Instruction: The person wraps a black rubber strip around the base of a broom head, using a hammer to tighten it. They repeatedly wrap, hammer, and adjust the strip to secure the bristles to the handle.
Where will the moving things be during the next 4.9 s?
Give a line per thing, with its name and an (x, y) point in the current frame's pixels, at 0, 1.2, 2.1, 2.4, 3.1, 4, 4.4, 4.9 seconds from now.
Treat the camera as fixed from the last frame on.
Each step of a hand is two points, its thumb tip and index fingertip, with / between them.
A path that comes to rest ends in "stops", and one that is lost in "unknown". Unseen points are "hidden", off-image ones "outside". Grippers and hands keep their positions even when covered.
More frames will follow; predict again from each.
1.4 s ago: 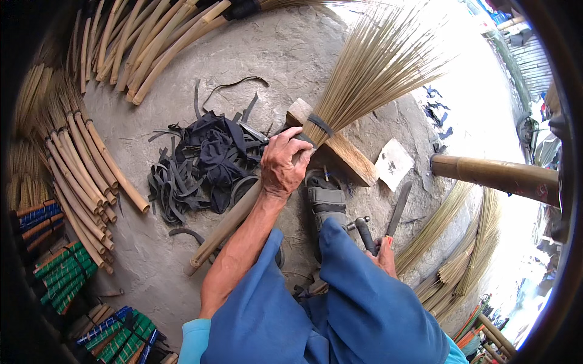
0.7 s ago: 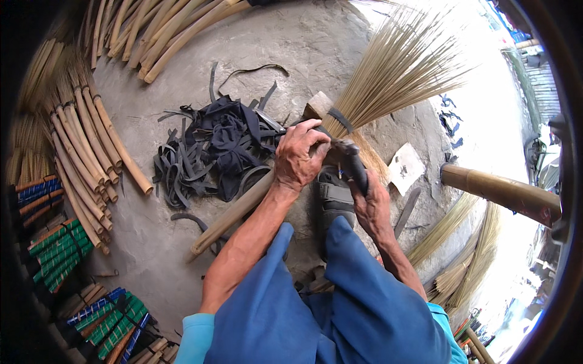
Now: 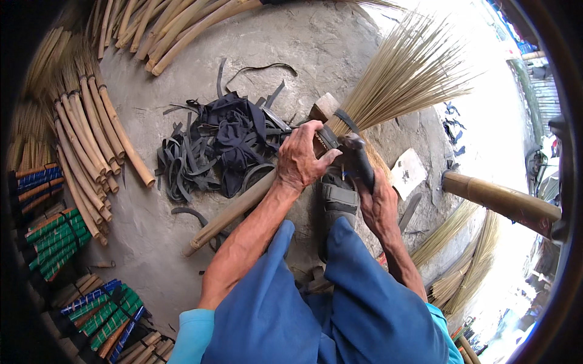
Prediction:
straw broom with bamboo handle: (339, 126) (337, 125) (343, 137) (343, 140) (346, 141) (340, 139) (340, 133) (338, 145)
hammer with black grip: (362, 162) (364, 160) (383, 233) stops
left hand: (334, 150)/(321, 126) (335, 149)/(315, 122) (340, 159)/(324, 129) (341, 162)/(324, 138) (343, 162)/(328, 141) (340, 162)/(322, 136) (347, 152)/(325, 127) (347, 162)/(329, 132)
right hand: (361, 183)/(367, 172) (356, 177)/(363, 166) (388, 229)/(394, 222) (436, 98)/(440, 93) (432, 94)/(427, 87) (405, 133)/(407, 119) (347, 198)/(345, 189) (339, 192)/(337, 185)

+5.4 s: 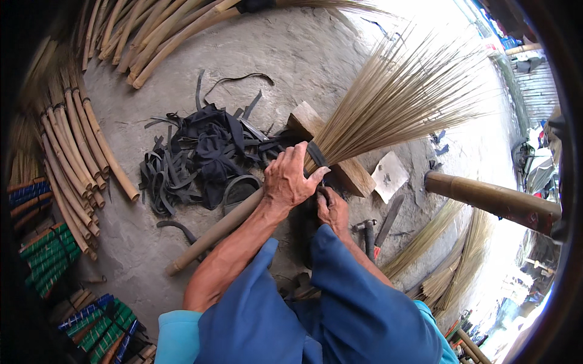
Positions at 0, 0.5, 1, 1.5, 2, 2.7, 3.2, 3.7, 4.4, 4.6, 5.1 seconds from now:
wide black strip: hidden hidden hidden (234, 136) (302, 177) (312, 200) (315, 202) (311, 200) (332, 204) (322, 197) (337, 178)
left hand: (324, 170)/(305, 143) (327, 169)/(306, 148) (327, 169)/(306, 140) (256, 150)/(241, 152) (340, 256)/(334, 247) (306, 204)/(315, 195) (300, 198)/(311, 200) (311, 213)/(312, 220) (312, 199)/(320, 192) (318, 212)/(321, 208) (321, 231)/(315, 228)
right hand: (318, 196)/(318, 191) (322, 192)/(322, 186) (329, 194)/(328, 190) (327, 197)/(325, 194) (324, 190)/(317, 194) (332, 244)/(340, 250) (363, 237)/(361, 223) (321, 189)/(318, 191) (343, 189)/(336, 189) (336, 188)/(335, 189) (363, 169)/(355, 174)

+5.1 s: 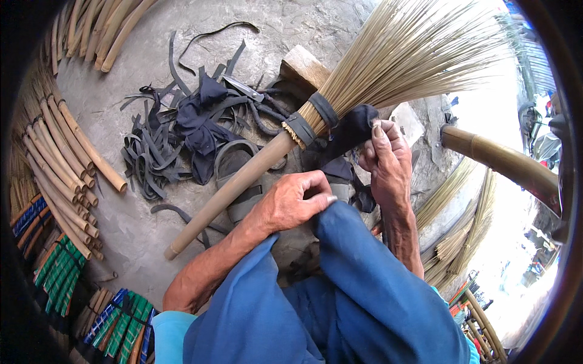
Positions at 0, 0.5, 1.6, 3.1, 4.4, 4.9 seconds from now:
straw broom with bamboo handle: (312, 118) (312, 118) (312, 118) (304, 111) stops
wide black strip: (348, 135) (328, 164) (323, 171) (318, 135) (320, 140) (322, 146)
left hand: (332, 201)/(325, 197) (329, 172)/(335, 150) (312, 164)/(305, 167) (287, 121)/(282, 86) (302, 114)/(294, 92) (315, 112)/(295, 95)
right hand: (380, 123)/(370, 129) (346, 169)/(348, 165) (333, 147)/(329, 151) (328, 115)/(329, 118) (328, 118)/(336, 123) (327, 114)/(334, 119)

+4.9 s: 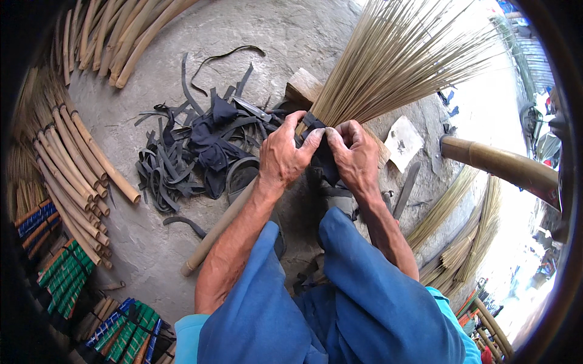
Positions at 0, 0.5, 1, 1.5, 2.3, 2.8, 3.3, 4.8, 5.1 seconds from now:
straw broom with bamboo handle: (306, 130) (305, 129) (308, 133) (312, 140) stops
wide black strip: (325, 162) (333, 165) (352, 166) (354, 169) (353, 170) (351, 169) (353, 167) (352, 169) (348, 161)
left hand: (318, 130)/(300, 115) (317, 128)/(301, 112) (321, 137)/(305, 116) (328, 147)/(309, 117) (329, 146)/(310, 117) (326, 146)/(310, 117) (325, 146)/(308, 118) (329, 146)/(310, 116) (330, 145)/(311, 116)
right hand: (329, 132)/(336, 136) (338, 190)/(337, 186) (407, 179)/(407, 177) (397, 142)/(402, 141) (412, 140)/(412, 140) (407, 147)/(410, 142) (402, 147)/(405, 143) (411, 143)/(411, 142) (365, 156)/(368, 147)

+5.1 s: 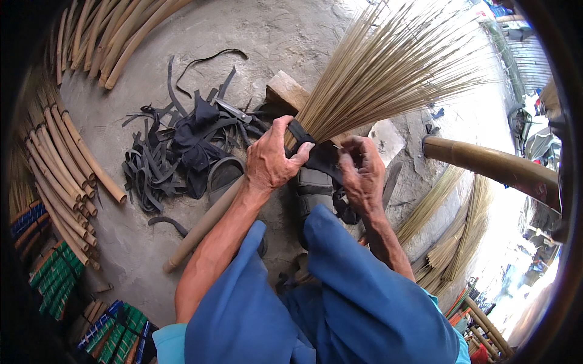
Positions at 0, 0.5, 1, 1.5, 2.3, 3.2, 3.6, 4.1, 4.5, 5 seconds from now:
straw broom with bamboo handle: (293, 138) (296, 138) (297, 141) (296, 141) (300, 130) (299, 127) stops
hammer with black grip: (373, 226) (373, 226) (373, 226) (373, 226) (373, 226) (367, 214) (371, 190) (345, 159) (341, 160) (336, 168)
wide black strip: (325, 160) (312, 160) (310, 160) (309, 162) (315, 161) (325, 160) (323, 160) (320, 162) (322, 168) (320, 170)
left hand: (308, 145)/(289, 117) (307, 145)/(290, 116) (304, 147)/(295, 119) (304, 148)/(304, 130) (313, 136)/(313, 126) stops
right hand: (343, 156)/(345, 146) (318, 147)/(324, 138) (317, 143)/(327, 130) (317, 143)/(324, 131) (322, 135)/(324, 123) (366, 228)/(375, 218) (365, 205)/(374, 201) (341, 172)/(350, 162) (346, 174)/(354, 162) (350, 177)/(356, 166)

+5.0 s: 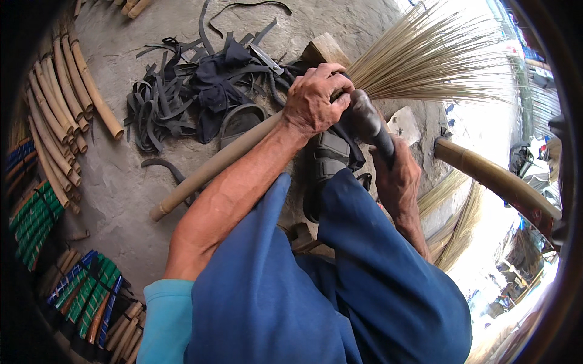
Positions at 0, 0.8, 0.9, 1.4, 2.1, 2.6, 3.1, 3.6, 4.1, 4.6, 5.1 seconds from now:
straw broom with bamboo handle: (338, 88) (339, 87) (339, 87) (339, 86) (337, 87) (306, 99) (302, 98) (307, 96) (315, 96) (315, 92) (313, 99)
hammer with black grip: (377, 133) (385, 126) (383, 130) (378, 123) (370, 165) hidden hidden hidden hidden hidden hidden
wide black strip: (346, 136) (348, 134) (347, 134) (347, 131) (345, 128) (335, 134) (339, 150) (384, 170) (347, 120) (376, 176) (338, 130)
left hand: (349, 99)/(348, 88) (350, 100)/(339, 71) (350, 101)/(340, 71) (348, 100)/(338, 70) (346, 99)/(332, 70) (316, 113)/(295, 98) (314, 110)/(293, 95) (316, 111)/(292, 94) (321, 110)/(299, 90) (322, 109)/(299, 88) (320, 114)/(296, 93)
right hand: (377, 150)/(385, 140) (381, 147)/(388, 136) (377, 150)/(386, 138) (371, 141)/(379, 130) (364, 184)/(369, 178) (346, 155)/(362, 135) (360, 189)/(360, 178) (418, 232)/(412, 219) (418, 237)/(418, 229) (470, 290)/(479, 275) (375, 216)/(378, 207)

